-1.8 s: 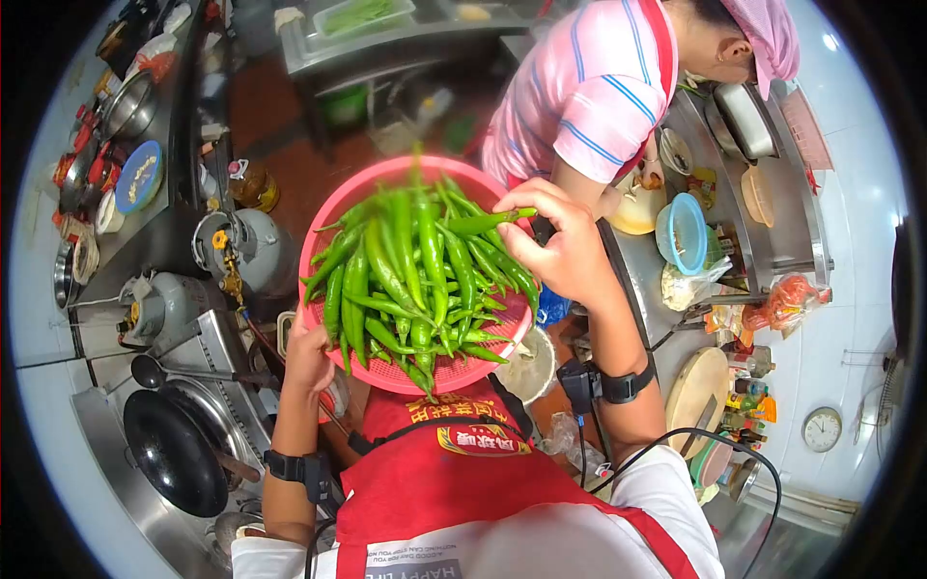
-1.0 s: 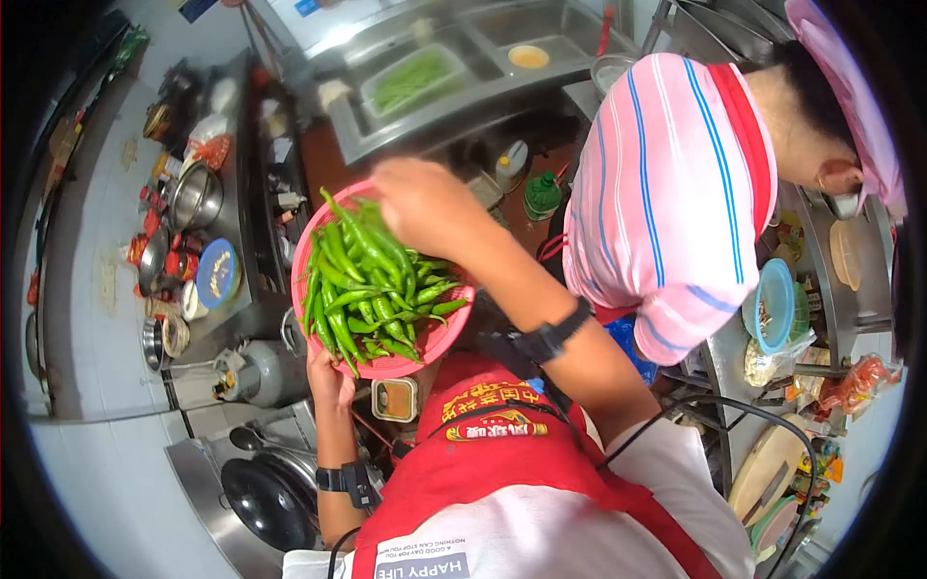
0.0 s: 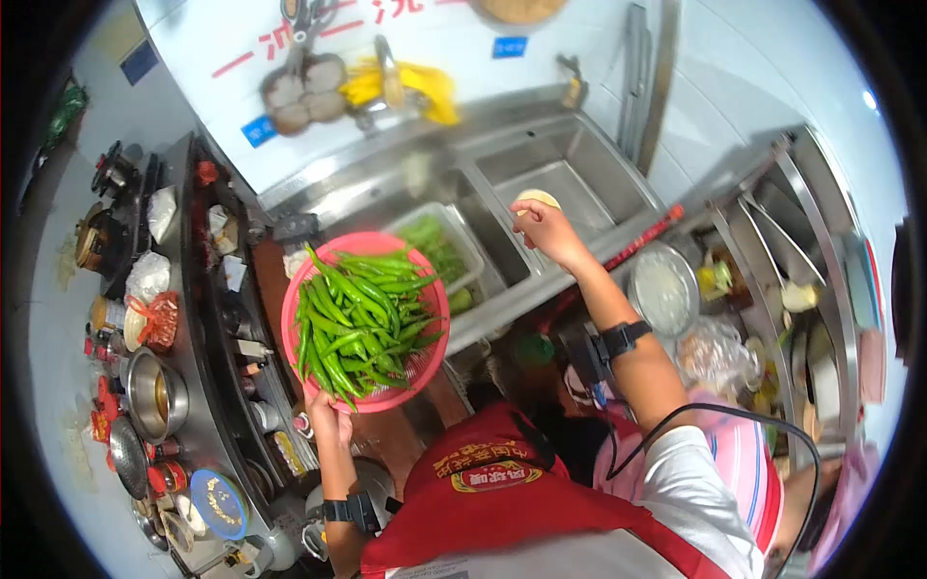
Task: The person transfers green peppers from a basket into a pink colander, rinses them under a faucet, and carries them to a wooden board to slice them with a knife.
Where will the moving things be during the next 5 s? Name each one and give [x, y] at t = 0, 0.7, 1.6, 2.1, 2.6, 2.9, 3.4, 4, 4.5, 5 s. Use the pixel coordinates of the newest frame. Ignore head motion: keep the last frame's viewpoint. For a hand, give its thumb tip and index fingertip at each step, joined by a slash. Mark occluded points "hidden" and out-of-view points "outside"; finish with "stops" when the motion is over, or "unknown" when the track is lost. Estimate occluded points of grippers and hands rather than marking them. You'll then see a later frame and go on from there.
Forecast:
pink colander of green peppers: [365, 321] [393, 232] [412, 233] [434, 187] [455, 167] [452, 167] [456, 159] [444, 161] [420, 179] [425, 183]
curved metal faucet spout: [387, 65] [403, 50] [408, 35] stops
left hand: [334, 396]/[317, 366] [362, 280]/[348, 261] [384, 277]/[370, 258] [410, 227]/[398, 209] [427, 198]/[415, 179] [425, 192]/[415, 173] [430, 176]/[422, 160] [415, 185]/[405, 168] [397, 216]/[388, 200] [406, 218]/[395, 202]
right hand: [514, 221]/[509, 211] [422, 67]/[422, 66] [413, 102]/[412, 105] [435, 112]/[435, 112] [427, 117]/[426, 128] [422, 118]/[418, 126] [428, 118]/[422, 123] [433, 108]/[429, 113] [427, 117]/[428, 128] [431, 129]/[436, 136]

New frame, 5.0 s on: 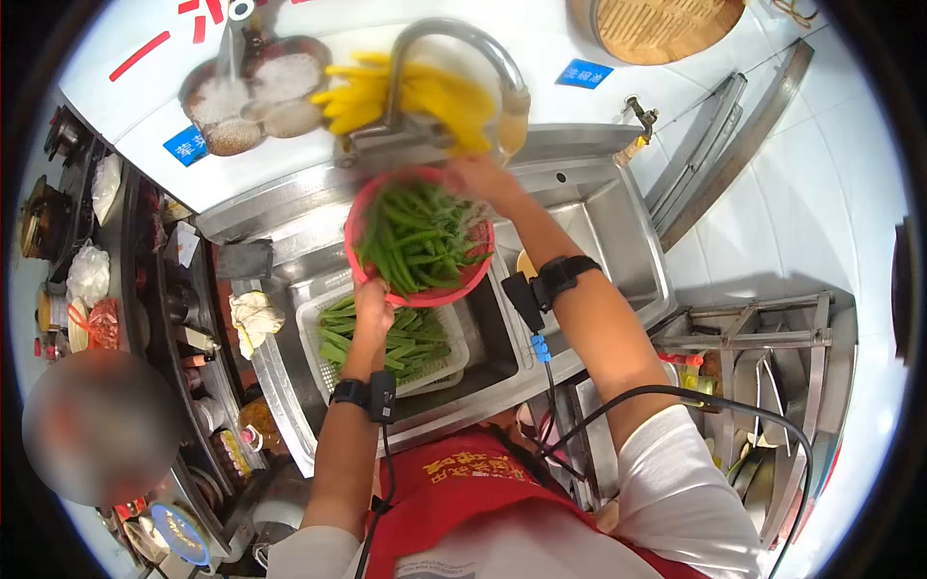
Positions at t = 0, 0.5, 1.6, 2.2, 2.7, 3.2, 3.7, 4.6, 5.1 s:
pink colander of green peppers: [420, 236] [423, 230] [465, 257] [444, 226] [430, 232] [419, 236] stops
left hand: [387, 285]/[376, 254] [393, 280]/[399, 266] [423, 305]/[419, 275] [409, 275]/[402, 246] [399, 287]/[390, 258] [393, 293]/[381, 266] [392, 293]/[392, 274] stops
right hand: [447, 172]/[451, 180] [445, 167]/[442, 172] [460, 164]/[455, 171] [432, 172]/[422, 177] [444, 181]/[442, 179] [460, 162]/[456, 167] [451, 163]/[446, 168] [447, 187]/[444, 198] [461, 196]/[468, 193]

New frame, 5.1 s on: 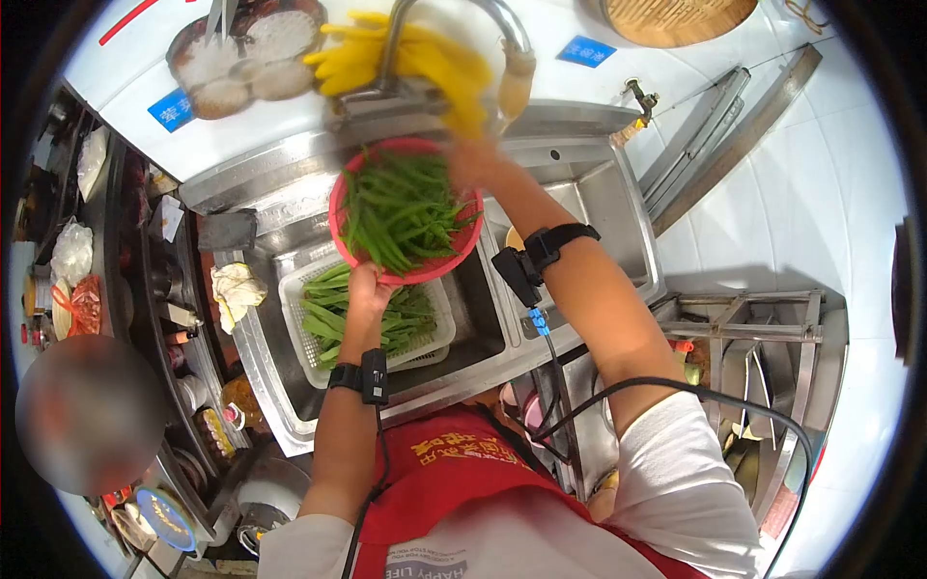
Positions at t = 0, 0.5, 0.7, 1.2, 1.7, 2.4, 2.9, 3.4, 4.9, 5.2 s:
right hand: [455, 171]/[461, 169] [463, 166]/[468, 164] [467, 185]/[471, 183] [456, 155]/[465, 147] [460, 158]/[472, 158] [461, 150]/[464, 141] [453, 161]/[460, 153] [446, 177]/[450, 190] [452, 172]/[463, 172] [447, 167]/[451, 164]

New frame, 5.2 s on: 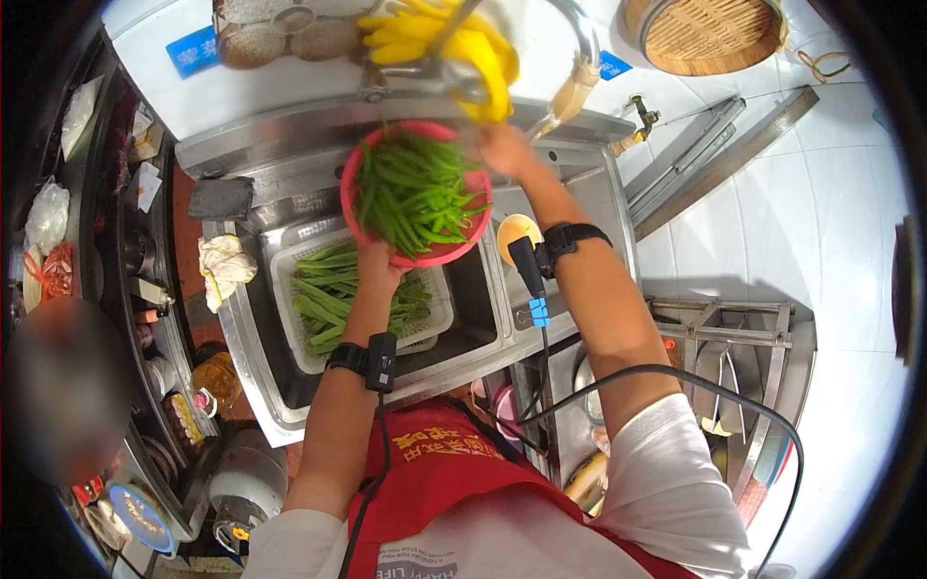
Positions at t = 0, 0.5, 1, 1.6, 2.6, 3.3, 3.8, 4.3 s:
right hand: [471, 155]/[472, 153] [468, 169]/[463, 175] [476, 161]/[475, 166] [467, 166]/[460, 178] [466, 177]/[459, 183] [468, 167]/[461, 176] [476, 148]/[472, 157] [469, 143]/[465, 151]

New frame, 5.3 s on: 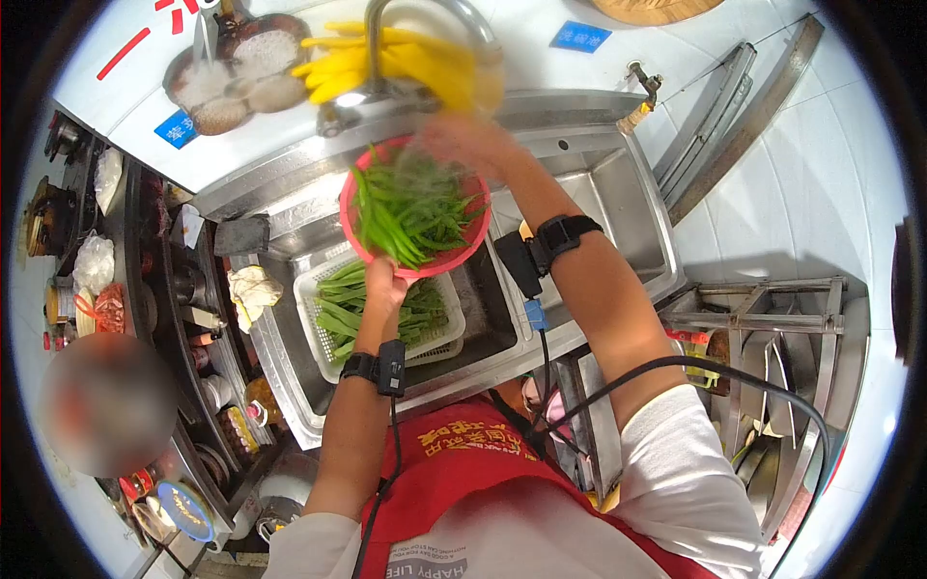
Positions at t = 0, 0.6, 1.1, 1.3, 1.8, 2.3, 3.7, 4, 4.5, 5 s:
right hand: [431, 151]/[425, 149] [435, 176]/[442, 184] [442, 158]/[447, 162] [438, 164]/[438, 165] [441, 132]/[439, 138] [440, 183]/[457, 184] [432, 156]/[437, 161] [426, 155]/[429, 157] [421, 153]/[412, 158] [446, 177]/[447, 174]

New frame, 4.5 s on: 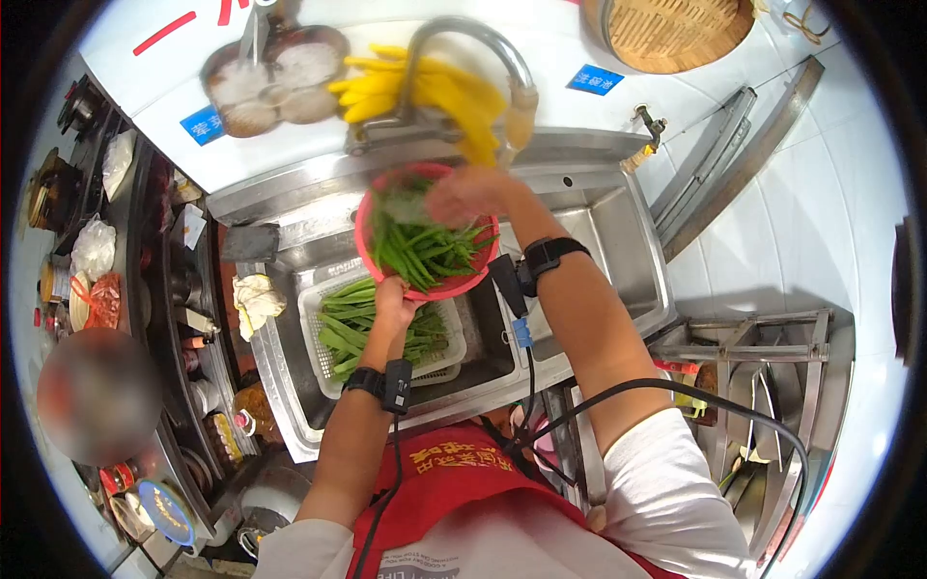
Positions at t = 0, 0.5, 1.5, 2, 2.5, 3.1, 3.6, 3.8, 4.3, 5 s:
pink colander of green peppers: [427, 232] [428, 237] [426, 231] [425, 232] [426, 231] [427, 231] [422, 233] [424, 231] [424, 236] [485, 285]
metal faucet handle: hidden hidden hidden hidden hidden hidden [450, 138] [455, 138] [463, 139] [475, 140]
left hand: [406, 283]/[404, 264] [406, 289]/[402, 271] [406, 282]/[405, 270] [405, 282]/[403, 276] [405, 281]/[403, 275] [404, 283]/[406, 269] [407, 283]/[406, 267] [406, 281]/[406, 271] [399, 290]/[402, 270] [441, 341]/[440, 309]
right hand: [442, 181]/[432, 185] [462, 206]/[462, 203] [440, 170]/[434, 171] [436, 164]/[424, 169] [456, 191]/[456, 196] [464, 176]/[468, 178] [437, 133]/[460, 134] [457, 119]/[447, 133] [481, 150]/[456, 163] [609, 370]/[599, 365]

